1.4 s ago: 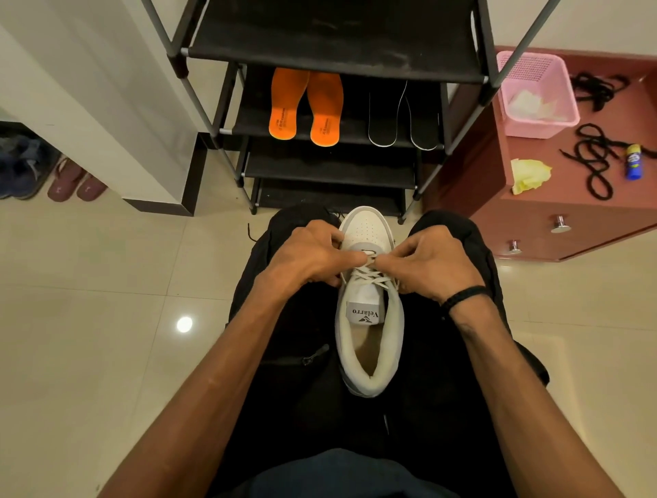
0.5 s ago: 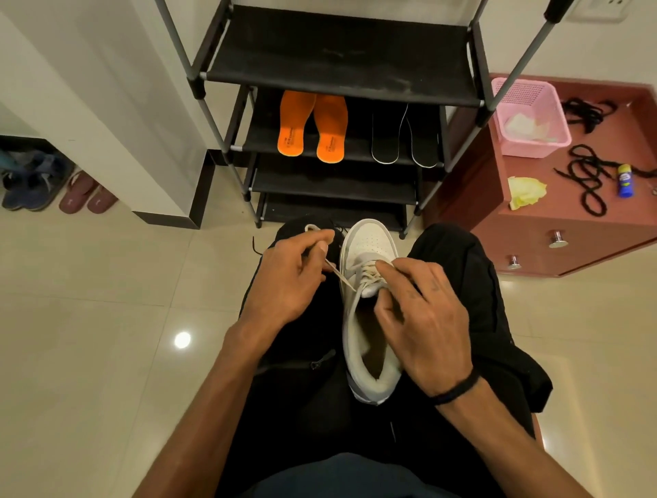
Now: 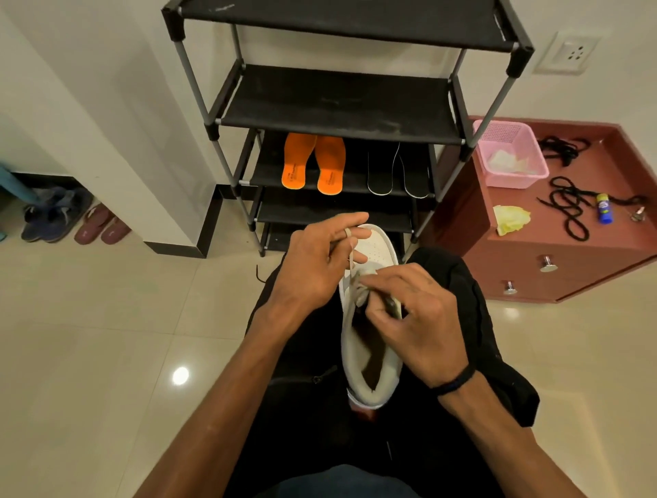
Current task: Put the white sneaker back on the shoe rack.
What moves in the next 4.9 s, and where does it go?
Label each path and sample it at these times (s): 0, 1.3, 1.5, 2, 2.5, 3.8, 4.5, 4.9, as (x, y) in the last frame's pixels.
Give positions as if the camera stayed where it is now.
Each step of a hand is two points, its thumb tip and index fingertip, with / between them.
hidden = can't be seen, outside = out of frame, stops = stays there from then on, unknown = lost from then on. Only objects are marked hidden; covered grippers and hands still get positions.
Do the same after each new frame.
white and grey sneaker: (370, 313) (381, 323) (380, 329) (377, 328) (374, 322) (368, 314) (371, 313) (370, 308)
left hand: (350, 234)/(361, 208) (408, 122)/(418, 107) (403, 110)/(414, 97) (431, 178)/(440, 180) (423, 157)/(421, 126) (382, 284)/(380, 277) (382, 291)/(364, 279) (384, 288)/(364, 258)
right hand: (375, 289)/(366, 278) (447, 129)/(450, 128) (448, 126)/(453, 124) (445, 124)/(443, 120) (402, 230)/(393, 221) (369, 313)/(362, 311) (390, 294)/(402, 291) (342, 342)/(360, 347)

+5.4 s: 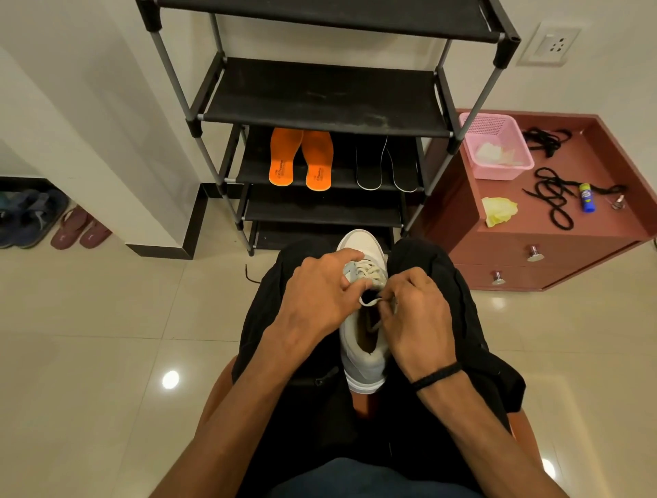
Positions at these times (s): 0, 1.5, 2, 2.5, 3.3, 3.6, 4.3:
white and grey sneaker: (364, 310) (366, 309) (375, 307) (377, 306) (431, 146) (438, 93) (427, 87)
left hand: (372, 282)/(364, 251) (363, 320)/(354, 299) (389, 314)/(364, 291) (378, 278)/(378, 266) (428, 185)/(416, 124) (455, 135)/(425, 87) (427, 103)/(414, 75)
right hand: (386, 306)/(387, 300) (347, 368)/(354, 336) (347, 365)/(352, 338) (364, 349)/(375, 343) (442, 177)/(456, 171) (443, 115)/(451, 108) (440, 95)/(441, 88)

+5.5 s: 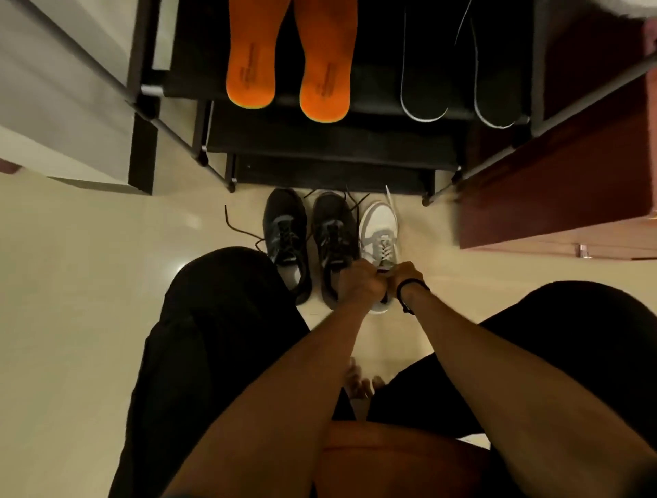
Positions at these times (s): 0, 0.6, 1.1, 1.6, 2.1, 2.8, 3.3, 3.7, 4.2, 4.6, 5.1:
white and grey sneaker: (379, 252) (380, 255) (400, 238) (408, 494) (402, 481) (403, 473) (397, 481) outside outside outside outside
left hand: (381, 273)/(370, 269) (364, 267)/(352, 257) (385, 250)/(365, 227) outside/(372, 488) outside/(364, 497) (372, 474)/(375, 456) outside/(391, 491) outside outside outside outside
right hand: (377, 280)/(391, 278) (387, 259)/(397, 263) (435, 295)/(463, 276) outside outside/(459, 493) outside/(453, 464) outside/(414, 487) outside outside outside outside

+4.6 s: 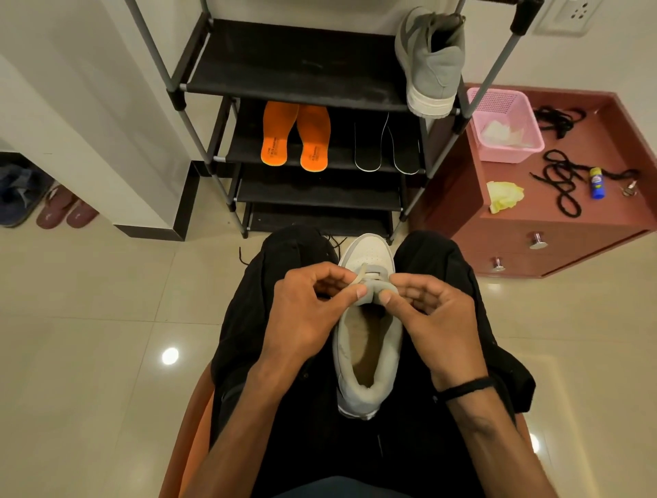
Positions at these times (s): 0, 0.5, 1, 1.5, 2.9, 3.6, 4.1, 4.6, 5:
white and grey sneaker: (366, 323) (367, 327) (366, 338) (371, 345) (367, 348) (368, 337) (364, 330) stops
left hand: (362, 288)/(357, 277) (357, 272)/(353, 263) (375, 204)/(370, 191) (384, 155)/(383, 143) (388, 159)/(386, 137) (379, 315)/(376, 319) (376, 352)/(363, 358) (357, 337)/(364, 327) (365, 317)/(354, 266)
right hand: (382, 297)/(390, 280) (409, 275)/(416, 263) (431, 194)/(444, 179) (446, 142)/(472, 94) (376, 218)/(371, 200) (432, 194)/(430, 179) (390, 320)/(396, 311) (369, 364)/(355, 349) (368, 330)/(386, 296)

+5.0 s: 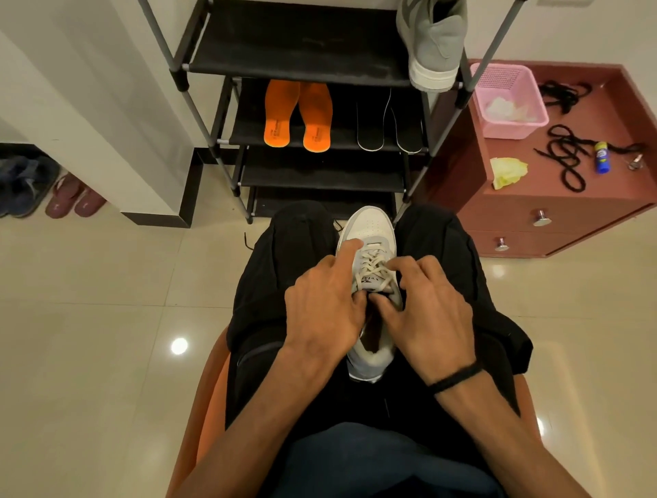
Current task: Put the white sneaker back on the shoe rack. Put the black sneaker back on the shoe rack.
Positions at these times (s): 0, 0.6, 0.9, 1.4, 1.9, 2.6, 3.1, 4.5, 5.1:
white and grey sneaker: (370, 293) (368, 287) (364, 294) (381, 181) (386, 66) (380, 36) (377, 44) stops
black sneaker: hidden hidden (328, 245) (328, 245) (328, 245) (328, 245) (328, 245) (347, 253) (348, 216)
left hand: (370, 285)/(359, 236) (369, 365)/(375, 328) (370, 344)/(372, 332) (388, 230)/(392, 222) (389, 98)/(395, 87) (377, 40)/(386, 28) (364, 94)/(355, 76) (341, 260)/(332, 265) (335, 218)/(326, 211)
right hand: (374, 297)/(390, 264) (357, 376)/(360, 340) (378, 346)/(372, 337) (392, 238)/(389, 225) (404, 96)/(403, 86) (393, 44)/(390, 30) (377, 110)/(392, 97) (343, 255)/(355, 252) (360, 225)/(373, 194)

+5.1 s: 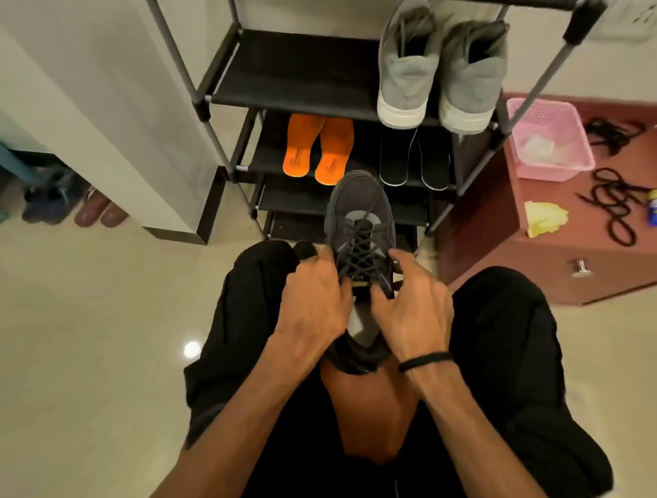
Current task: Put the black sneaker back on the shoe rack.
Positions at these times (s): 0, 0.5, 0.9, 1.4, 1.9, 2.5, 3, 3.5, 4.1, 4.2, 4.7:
black sneaker: (360, 272) (376, 357) (372, 364) (368, 367) (368, 366) (365, 364) (367, 366) (368, 371) (369, 383) (368, 382) (367, 365)
left hand: (346, 270)/(337, 260) (357, 364)/(352, 324) (354, 365)/(346, 340) (354, 359)/(358, 302) (365, 350)/(355, 332) (343, 339)/(338, 327) (341, 332)/(343, 338) (310, 310)/(321, 317) (283, 294)/(302, 306) (272, 299)/(283, 309) (368, 374)/(343, 322)
right hand: (373, 281)/(390, 247) (392, 369)/(411, 309) (393, 358)/(396, 320) (389, 347)/(382, 329) (380, 351)/(384, 343) (370, 388)/(375, 384) (382, 359)/(424, 304) (373, 371)/(389, 351) (470, 319)/(488, 303) (503, 322)/(524, 296) (369, 387)/(393, 360)

